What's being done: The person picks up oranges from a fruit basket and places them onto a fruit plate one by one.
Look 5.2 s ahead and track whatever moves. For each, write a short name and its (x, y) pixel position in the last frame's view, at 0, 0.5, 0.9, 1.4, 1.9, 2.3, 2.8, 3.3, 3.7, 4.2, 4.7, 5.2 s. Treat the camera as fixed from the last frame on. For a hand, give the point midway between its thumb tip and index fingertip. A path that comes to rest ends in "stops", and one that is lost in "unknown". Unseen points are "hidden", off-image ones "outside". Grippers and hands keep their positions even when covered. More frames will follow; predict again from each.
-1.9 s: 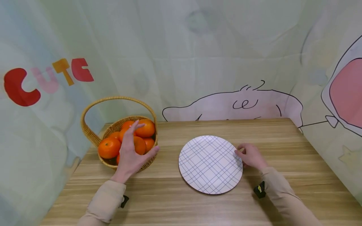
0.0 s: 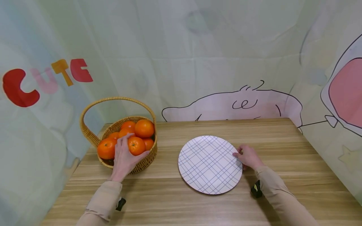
small orange: (136, 146) (139, 145) (153, 147) (168, 149) (180, 149) (189, 151) (190, 150) (193, 147) stops
left hand: (135, 142) (138, 142) (150, 142) (165, 145) (177, 146) (185, 147) (186, 147) (190, 144) (192, 142) (192, 141) (192, 140) (188, 139)

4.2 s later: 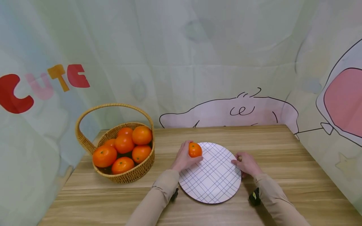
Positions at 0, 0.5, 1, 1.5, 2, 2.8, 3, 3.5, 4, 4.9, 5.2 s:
large yellowish orange: (142, 136) (142, 136) (142, 136) (142, 136) (142, 136) (142, 136) (142, 136) (142, 136) (142, 135) (144, 139) (149, 140)
left hand: (191, 147) (190, 147) (186, 146) (171, 141) (151, 136) (139, 131) (139, 131) (138, 130) (139, 131) (140, 135) (144, 137)

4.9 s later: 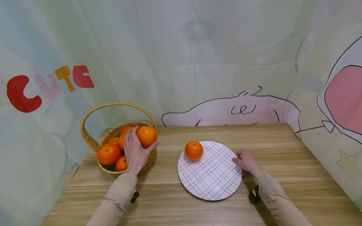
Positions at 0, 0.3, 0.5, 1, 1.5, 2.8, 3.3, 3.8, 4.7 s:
large yellowish orange: (147, 137) (151, 138) (156, 139) (165, 143) (171, 149) (186, 164) stops
left hand: (142, 134) (147, 135) (151, 137) (160, 141) (166, 147) (181, 162) (183, 164) stops

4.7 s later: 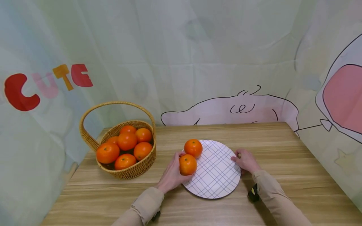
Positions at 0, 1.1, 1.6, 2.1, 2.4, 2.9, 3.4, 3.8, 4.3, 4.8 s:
left hand: (183, 163) (179, 159) (156, 151) (140, 145) (136, 142) (132, 140) (128, 142) (127, 140) stops

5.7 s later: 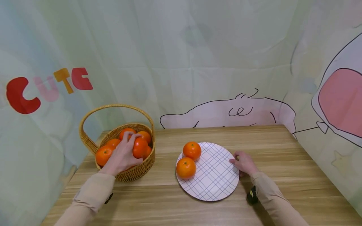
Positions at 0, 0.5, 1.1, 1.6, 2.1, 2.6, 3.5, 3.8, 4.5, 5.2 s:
reddish orange: (139, 148) (151, 149) (170, 144) (183, 143) (198, 146) (211, 156) (211, 156) (211, 153) (211, 148) (211, 148)
left hand: (135, 146) (150, 148) (170, 141) (182, 140) (196, 145) (208, 156) (209, 156) (209, 154) (207, 148) (207, 151)

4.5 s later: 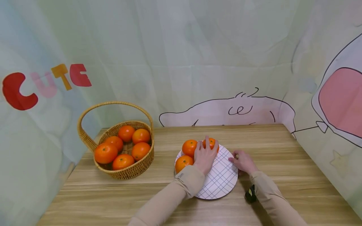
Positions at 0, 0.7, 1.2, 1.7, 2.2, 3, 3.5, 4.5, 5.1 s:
left hand: (207, 147) (206, 149) (204, 151) (179, 140) (144, 131) (112, 144) (112, 147) (110, 149) (109, 146)

